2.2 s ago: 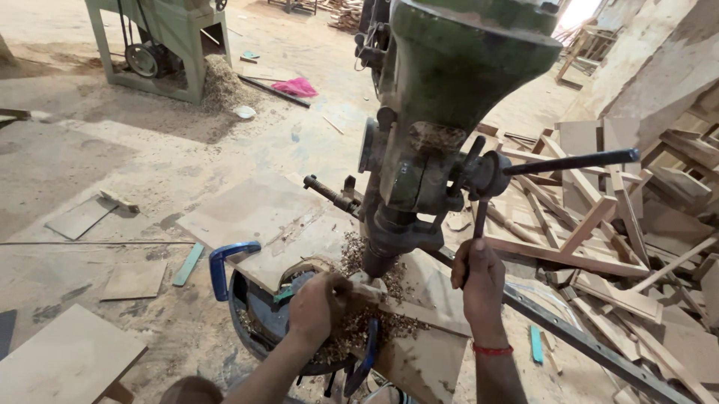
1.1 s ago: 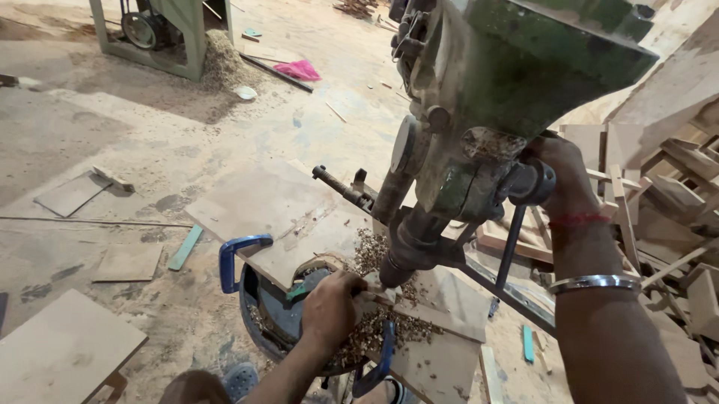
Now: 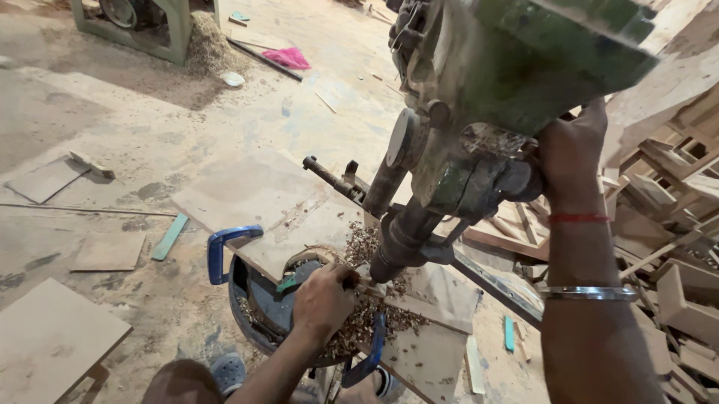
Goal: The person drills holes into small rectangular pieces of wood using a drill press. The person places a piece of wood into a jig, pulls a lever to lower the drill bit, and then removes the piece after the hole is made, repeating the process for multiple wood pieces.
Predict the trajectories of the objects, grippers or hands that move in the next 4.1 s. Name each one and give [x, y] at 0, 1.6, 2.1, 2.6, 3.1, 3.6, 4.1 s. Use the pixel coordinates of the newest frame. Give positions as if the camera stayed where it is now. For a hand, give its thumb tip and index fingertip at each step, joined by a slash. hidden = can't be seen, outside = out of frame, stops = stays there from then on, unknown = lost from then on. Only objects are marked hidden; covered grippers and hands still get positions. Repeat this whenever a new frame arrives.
three-spoke drill press feed handle: [519, 180] [530, 216] [530, 202] [529, 188] [529, 174] stops
small rectangular wood block: hidden hidden hidden outside [339, 302] [312, 262] [349, 273]
left hand: [350, 290]/[355, 281] outside outside outside [329, 308]/[327, 293] [298, 272]/[299, 269] [337, 270]/[336, 275]
right hand: [530, 102]/[555, 75] [537, 253]/[501, 282] unknown

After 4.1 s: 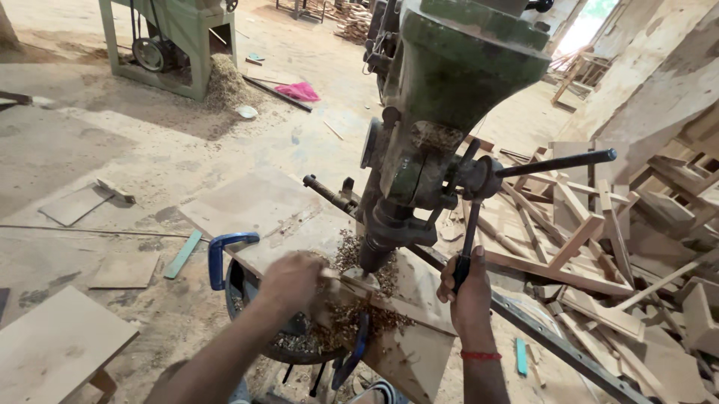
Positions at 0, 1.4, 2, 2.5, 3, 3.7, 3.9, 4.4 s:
three-spoke drill press feed handle: [481, 177] [478, 179] [477, 181] [478, 183] [465, 181] [480, 179] [484, 180] [485, 192]
small rectangular wood block: [331, 277] [354, 287] [350, 286] [350, 290] [351, 291] [354, 289] [353, 288] [307, 314]
left hand: [319, 274]/[320, 279] [342, 292]/[340, 278] [329, 283]/[333, 272] [340, 289]/[336, 283] [340, 288]/[336, 282] [336, 286]/[337, 272] [334, 292]/[338, 274] [290, 341]/[286, 329]
right hand: [485, 249]/[454, 269] [477, 245]/[447, 264] [439, 216]/[446, 190] [491, 116]/[477, 119] [472, 120]/[490, 99] [472, 175]/[462, 179] [474, 197]/[454, 214] [491, 251]/[466, 276]

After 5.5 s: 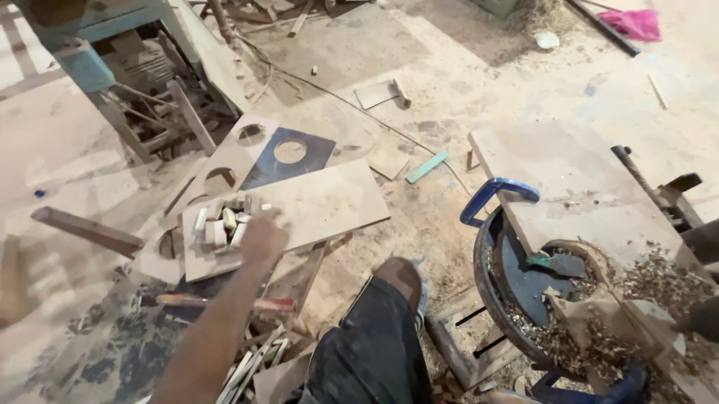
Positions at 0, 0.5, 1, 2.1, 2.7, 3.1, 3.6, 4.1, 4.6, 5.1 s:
small rectangular wood block: hidden [283, 204] [381, 228] [631, 305] [645, 313] [636, 307] [627, 301] stops
left hand: [291, 225]/[281, 214] [280, 211]/[266, 214] [370, 236]/[369, 225] [589, 288]/[609, 282] [616, 301]/[625, 288] [604, 290]/[624, 276] [607, 287]/[618, 269] [600, 287]/[622, 271] [613, 295]/[622, 270] [611, 288]/[631, 268]

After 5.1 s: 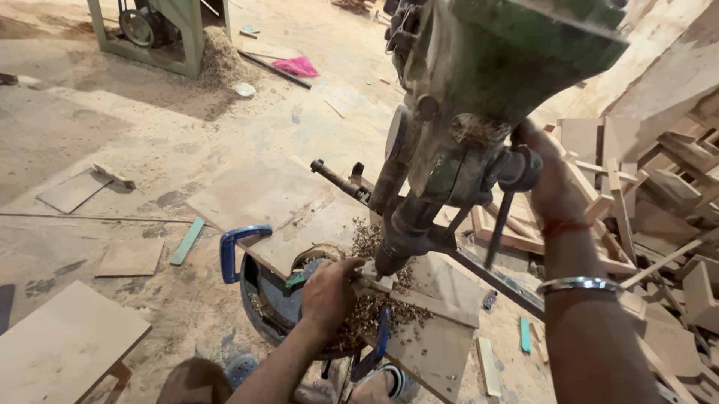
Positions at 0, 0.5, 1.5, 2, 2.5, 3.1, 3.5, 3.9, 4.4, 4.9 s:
small rectangular wood block: hidden hidden hidden outside outside [377, 297] [379, 285] [382, 284] [378, 282] [375, 284]
left hand: [361, 282]/[363, 261] [364, 289]/[362, 270] outside outside outside [350, 301]/[354, 286] [359, 283]/[364, 271] [362, 284]/[365, 275] [363, 286]/[357, 277] [366, 286]/[358, 283]
right hand: [525, 131]/[513, 118] [513, 227]/[498, 251] [481, 227]/[480, 249] unknown

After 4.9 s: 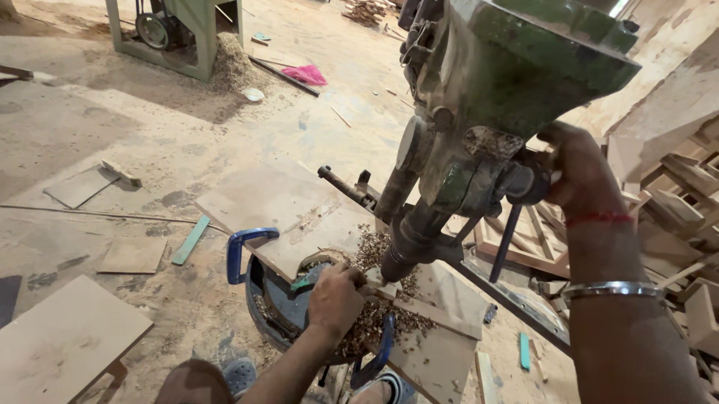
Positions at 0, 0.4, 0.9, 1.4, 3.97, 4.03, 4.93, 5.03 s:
small rectangular wood block: hidden hidden hidden hidden [52, 399] [89, 381] [353, 277] [323, 270]
left hand: [370, 289]/[362, 286] [369, 288]/[362, 284] [369, 289]/[364, 284] [355, 299]/[370, 281] outside/[74, 396] [46, 396]/[103, 385] [336, 286]/[342, 274] [314, 278]/[315, 266]
right hand: [546, 126]/[530, 127] [522, 142]/[523, 120] [537, 132]/[567, 100] [486, 221]/[491, 221] unknown

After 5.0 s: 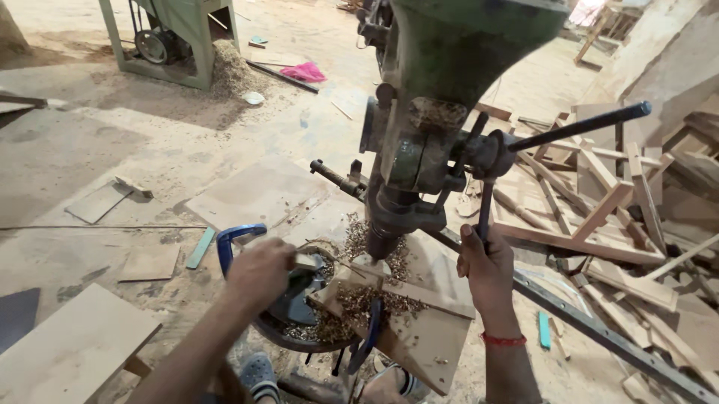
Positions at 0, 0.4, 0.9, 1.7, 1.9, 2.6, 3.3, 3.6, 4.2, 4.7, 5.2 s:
three-spoke drill press feed handle: [489, 155] [494, 157] [494, 153] [497, 154] [492, 155] [478, 152] [498, 153] [492, 156] [500, 152] [493, 188] [509, 153]
small rectangular wood block: [306, 261] [361, 273] [372, 272] [364, 271] [364, 272] [365, 273] [368, 274] [367, 274] [325, 269] hidden hidden
left hand: [297, 269]/[298, 258] [343, 277]/[342, 263] [349, 272]/[356, 264] [346, 270]/[351, 265] [351, 272]/[351, 268] [354, 271]/[352, 269] [350, 273]/[353, 266] [354, 272]/[358, 260] [317, 282]/[309, 271] outside [329, 377]/[328, 362]
right hand: [468, 228]/[466, 246] [470, 228]/[470, 247] [477, 221]/[466, 241] [483, 129]/[478, 128] [514, 95]/[502, 103] [482, 101]/[522, 66] [496, 154]/[483, 150] [490, 208]/[470, 228] [477, 208]/[469, 227] [472, 210]/[466, 223] [492, 205]/[476, 225]

